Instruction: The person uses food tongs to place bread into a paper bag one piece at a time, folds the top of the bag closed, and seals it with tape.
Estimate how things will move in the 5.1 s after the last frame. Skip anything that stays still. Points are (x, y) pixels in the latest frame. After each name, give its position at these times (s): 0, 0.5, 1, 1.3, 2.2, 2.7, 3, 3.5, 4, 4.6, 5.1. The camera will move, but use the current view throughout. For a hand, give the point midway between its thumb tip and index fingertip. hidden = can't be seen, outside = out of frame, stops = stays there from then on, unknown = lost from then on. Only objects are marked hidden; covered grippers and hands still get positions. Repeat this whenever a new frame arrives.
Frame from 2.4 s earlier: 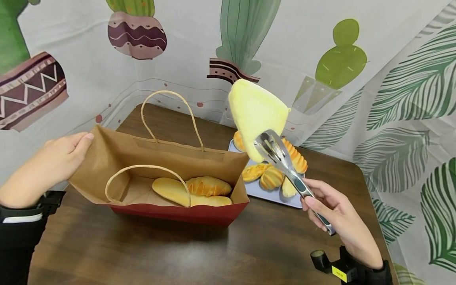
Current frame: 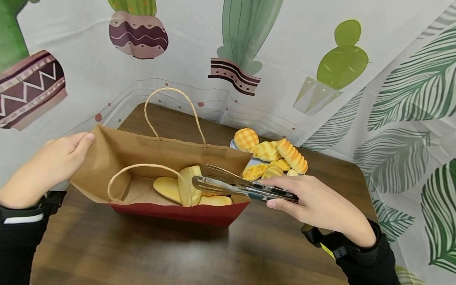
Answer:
metal food tongs: (244, 187) (268, 180) (294, 180) (299, 184) (299, 195) (296, 193) (296, 193) (298, 193) (302, 192) (315, 185) (320, 181)
round striped bun: (273, 173) (273, 173) (273, 173) (273, 173) (273, 173) (273, 173) (273, 173) (272, 179) (272, 176) (272, 159) (265, 143)
right hand: (261, 193) (283, 190) (305, 195) (311, 199) (303, 205) (301, 204) (301, 204) (302, 203) (306, 202) (321, 200) (328, 201)

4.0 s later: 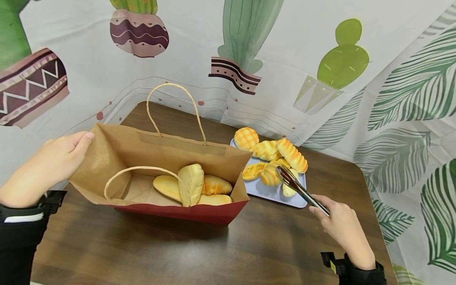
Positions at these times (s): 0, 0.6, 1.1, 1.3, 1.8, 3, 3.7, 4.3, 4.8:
metal food tongs: (302, 191) (315, 184) (319, 180) (312, 181) (280, 187) (249, 186) (237, 180) (243, 174) (259, 170)
round striped bun: (271, 174) (272, 156) (265, 140) (251, 141) (215, 161) (210, 182) (205, 191) stops
right hand: (306, 201) (320, 199) (328, 200) (322, 201) (295, 204) (265, 193) (252, 183) (256, 180) (273, 175)

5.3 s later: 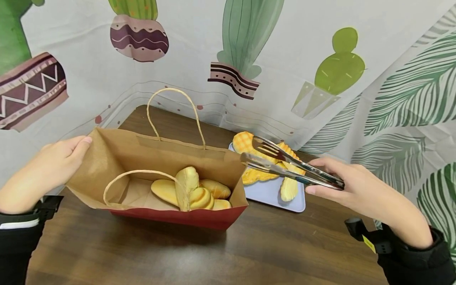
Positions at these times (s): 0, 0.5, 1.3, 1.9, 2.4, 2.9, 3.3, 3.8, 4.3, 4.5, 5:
metal food tongs: (294, 169) (297, 178) (285, 209) (280, 202) (279, 205) (283, 204) (294, 197) (306, 187) (315, 178) (305, 174) (254, 178)
long twisted bread stick: (261, 174) (261, 174) (261, 174) (261, 174) (264, 171) (267, 160) (274, 145) (285, 132) (292, 110) (277, 106) (196, 145)
right hand: (303, 180) (303, 189) (282, 212) (273, 204) (274, 208) (278, 209) (289, 205) (303, 201) (312, 197) (307, 197) (272, 198)

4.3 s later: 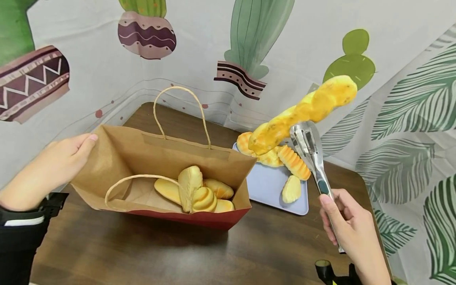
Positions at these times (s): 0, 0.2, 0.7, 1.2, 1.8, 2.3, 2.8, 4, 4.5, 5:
metal food tongs: (321, 182) (311, 178) (258, 180) (225, 178) (206, 189) (221, 176) (257, 174) (323, 232) (316, 236) (310, 224)
long twisted bread stick: (302, 113) (287, 109) (203, 146) (186, 174) (170, 201) stops
right hand: (317, 201) (312, 202) (276, 202) (247, 188) (222, 196) (244, 188) (279, 190) (319, 239) (309, 240) (304, 227)

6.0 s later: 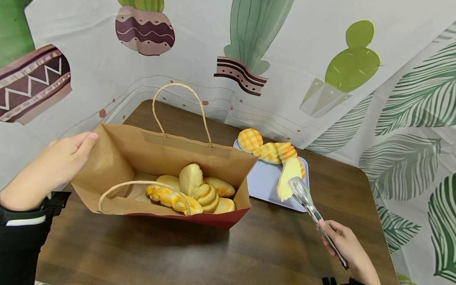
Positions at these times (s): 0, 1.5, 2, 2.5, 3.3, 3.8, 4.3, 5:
metal food tongs: (317, 219) (248, 181) (191, 177) (174, 182) (213, 160) (287, 148) (310, 183) (295, 197)
pale oval bread with striped crust: (289, 179) (184, 160) (140, 178) (131, 198) (137, 187) stops
right hand: (313, 225) (266, 196) (213, 184) (188, 187) (234, 167) (300, 167) (306, 189) (289, 198)

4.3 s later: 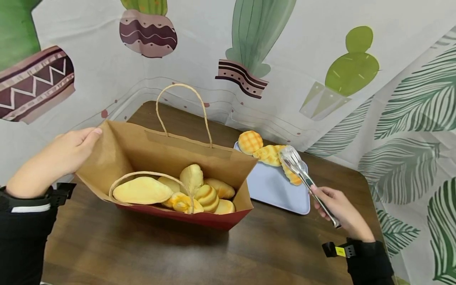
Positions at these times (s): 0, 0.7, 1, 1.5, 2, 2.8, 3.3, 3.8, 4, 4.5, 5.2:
metal food tongs: (310, 185) (295, 199) (291, 198) (291, 195) (297, 193) (296, 182) (286, 190) (261, 186) (244, 182) (198, 174) (170, 174)
long ridged orange bread roll: (291, 169) (291, 169) (291, 169) (293, 162) (296, 159) (283, 129) (251, 133) hidden hidden (154, 165) (129, 175)
right hand: (306, 191) (289, 200) (287, 198) (287, 194) (292, 194) (292, 189) (287, 204) (276, 209) (265, 202) (216, 184) (190, 185)

